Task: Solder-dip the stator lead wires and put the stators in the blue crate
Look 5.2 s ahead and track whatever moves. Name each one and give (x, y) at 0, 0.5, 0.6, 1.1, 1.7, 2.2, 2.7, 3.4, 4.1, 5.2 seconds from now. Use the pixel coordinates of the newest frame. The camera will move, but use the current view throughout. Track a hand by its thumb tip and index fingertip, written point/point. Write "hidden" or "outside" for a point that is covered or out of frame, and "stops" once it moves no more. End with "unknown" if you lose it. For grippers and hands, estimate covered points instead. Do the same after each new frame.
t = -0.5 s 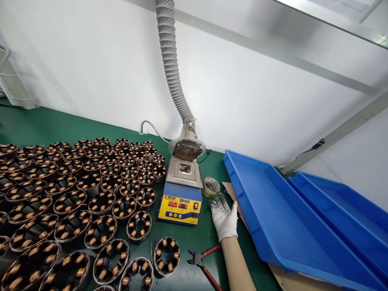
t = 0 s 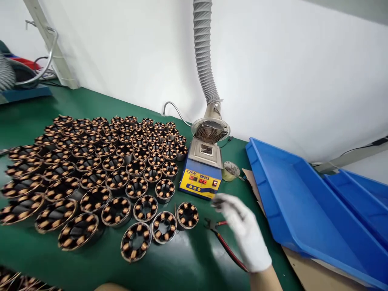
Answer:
copper-wound stator: (187, 216) (192, 240) (196, 257) (198, 267) (204, 278) outside outside outside outside outside
red-handled cutting pliers: (221, 235) (221, 235) (221, 235) (221, 235) (218, 231) (239, 290) outside outside outside (260, 259)
right hand: (228, 203)/(222, 197) (195, 254)/(193, 245) (204, 270)/(201, 253) (206, 257)/(214, 275) (216, 236)/(224, 221) (235, 289)/(223, 276) outside outside outside (238, 269)/(231, 249)

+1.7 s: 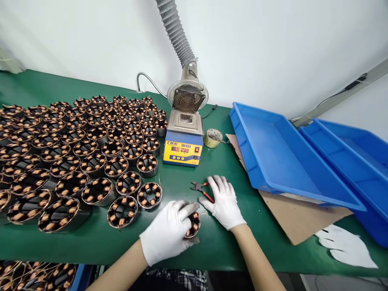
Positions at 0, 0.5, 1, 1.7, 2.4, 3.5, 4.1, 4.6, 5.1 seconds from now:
copper-wound stator: (190, 225) (186, 263) (175, 277) (184, 271) (184, 282) (192, 245) (197, 230) (207, 230) (207, 233)
red-handled cutting pliers: (204, 190) (220, 227) (221, 238) (228, 244) (223, 251) (237, 202) stops
left hand: (197, 239)/(193, 220) (196, 266)/(204, 244) (176, 253)/(194, 249) (193, 282)/(202, 255) outside/(204, 279) (206, 278)/(201, 254) (200, 213)/(201, 212) (202, 243)/(206, 207) (196, 266)/(200, 205)
right hand: (201, 194)/(208, 181) (216, 226)/(206, 220) (220, 239)/(208, 231) (219, 253)/(209, 230) (220, 255)/(210, 250) (217, 212)/(212, 200) (204, 225)/(192, 210) (217, 221)/(202, 221) (209, 228)/(196, 220)

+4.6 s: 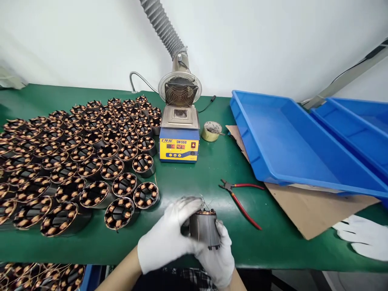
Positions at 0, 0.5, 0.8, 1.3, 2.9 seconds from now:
copper-wound stator: (204, 229) (206, 231) (202, 237) (201, 233) (204, 234)
left hand: (199, 242)/(203, 205) (195, 266)/(198, 203) (197, 203)/(195, 201) (203, 195)/(206, 201) (209, 213)/(209, 210)
right hand: (216, 218)/(200, 219) (208, 226)/(196, 218) (211, 222)/(187, 228) (183, 240)/(213, 212) (188, 238)/(214, 206)

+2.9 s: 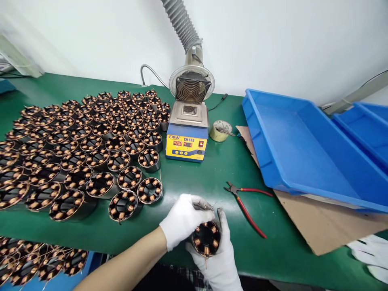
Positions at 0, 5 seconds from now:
copper-wound stator: (206, 237) (186, 195)
left hand: (213, 217)/(214, 213) (173, 226)/(179, 197)
right hand: (190, 238)/(218, 208) (198, 191)/(176, 212)

